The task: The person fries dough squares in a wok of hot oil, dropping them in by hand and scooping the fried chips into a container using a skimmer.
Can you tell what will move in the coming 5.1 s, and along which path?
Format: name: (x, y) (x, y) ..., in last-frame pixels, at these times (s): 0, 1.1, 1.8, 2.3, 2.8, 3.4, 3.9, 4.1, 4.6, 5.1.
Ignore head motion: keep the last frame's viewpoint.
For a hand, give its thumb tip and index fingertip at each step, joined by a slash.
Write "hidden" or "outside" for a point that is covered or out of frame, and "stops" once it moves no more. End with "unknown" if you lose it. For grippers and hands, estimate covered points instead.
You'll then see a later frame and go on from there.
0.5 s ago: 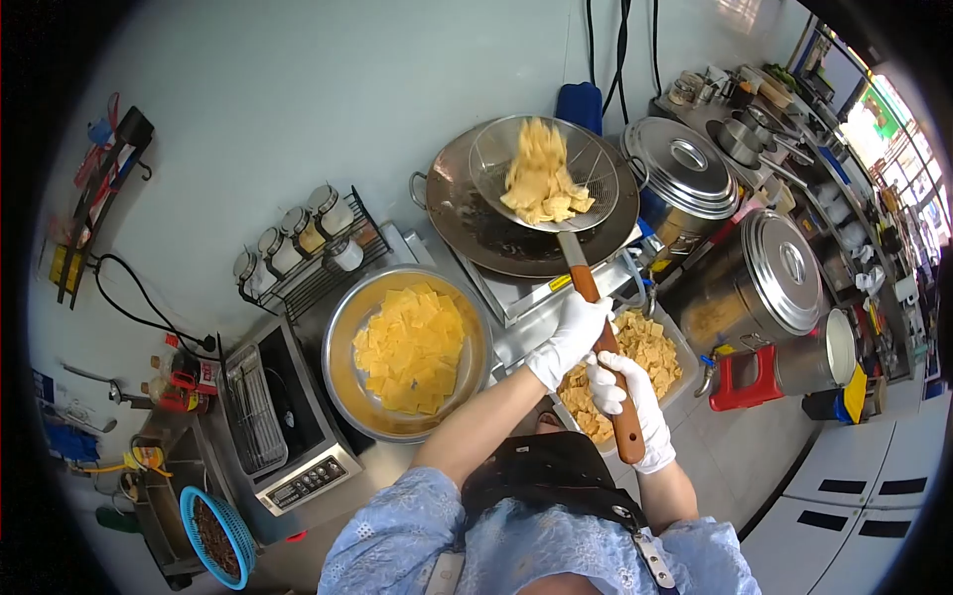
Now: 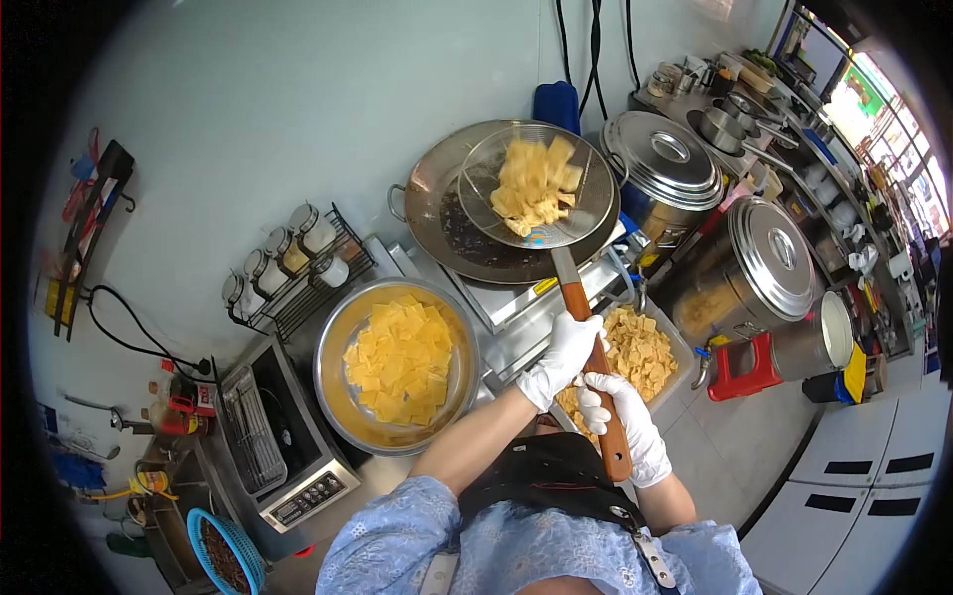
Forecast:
wire skimmer with wooden handle: (564, 265) (558, 247) (562, 254) (556, 254) (555, 253) (552, 261) (553, 268) (551, 267) (552, 263) (545, 278)
batch of fried chips: (536, 186) (515, 147) (515, 152) (500, 152) (498, 142) (520, 123) (525, 153) (517, 174) (518, 169) (504, 196)
left hand: (602, 315)/(599, 324) (599, 317)/(593, 323) (606, 320)/(597, 321) (603, 321)/(593, 324) (601, 325)/(587, 328) (590, 326)/(583, 329) (589, 327)/(583, 329) (589, 330)/(582, 331) (586, 330)/(581, 333) (584, 336)/(583, 339)
right hand: (595, 374)/(584, 384) (586, 390)/(575, 399) (583, 393)/(575, 401) (580, 397)/(572, 404) (584, 385)/(572, 389) (571, 367)/(564, 383) (572, 364)/(564, 380) (572, 368)/(565, 384) (568, 370)/(563, 383) (566, 377)/(559, 391)

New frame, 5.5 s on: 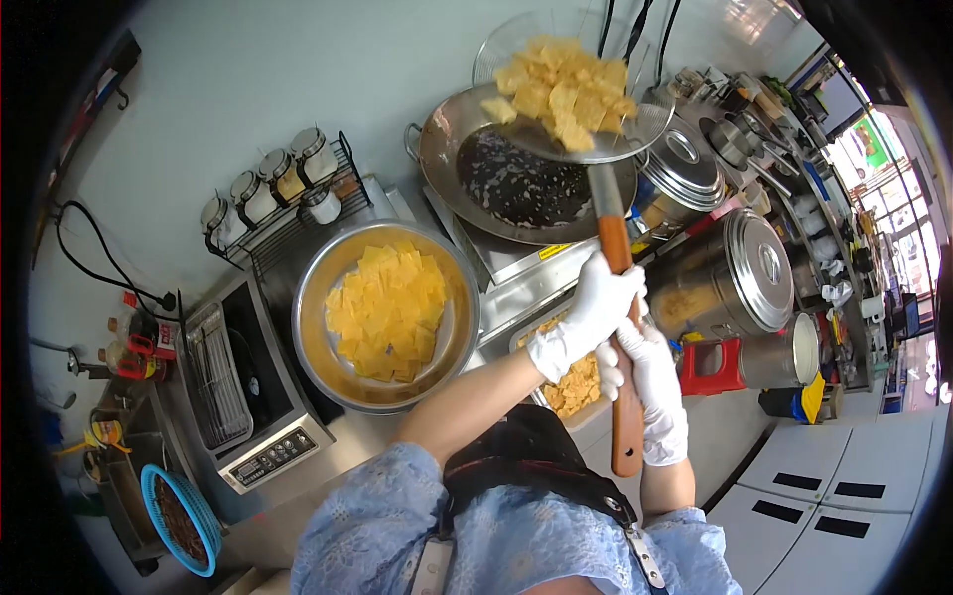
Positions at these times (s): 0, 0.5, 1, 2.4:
wire skimmer with wooden handle: (606, 196) (579, 236) (584, 239) (691, 253)
batch of fried chips: (564, 91) (541, 151) (556, 147) (652, 156)
left hand: (640, 272)/(633, 275) (622, 294)/(618, 305) (617, 303)/(611, 307) (607, 281)/(607, 280)
right hand: (622, 318)/(609, 330) (611, 333)/(598, 346) (604, 342)/(592, 356) (709, 394)/(691, 395)

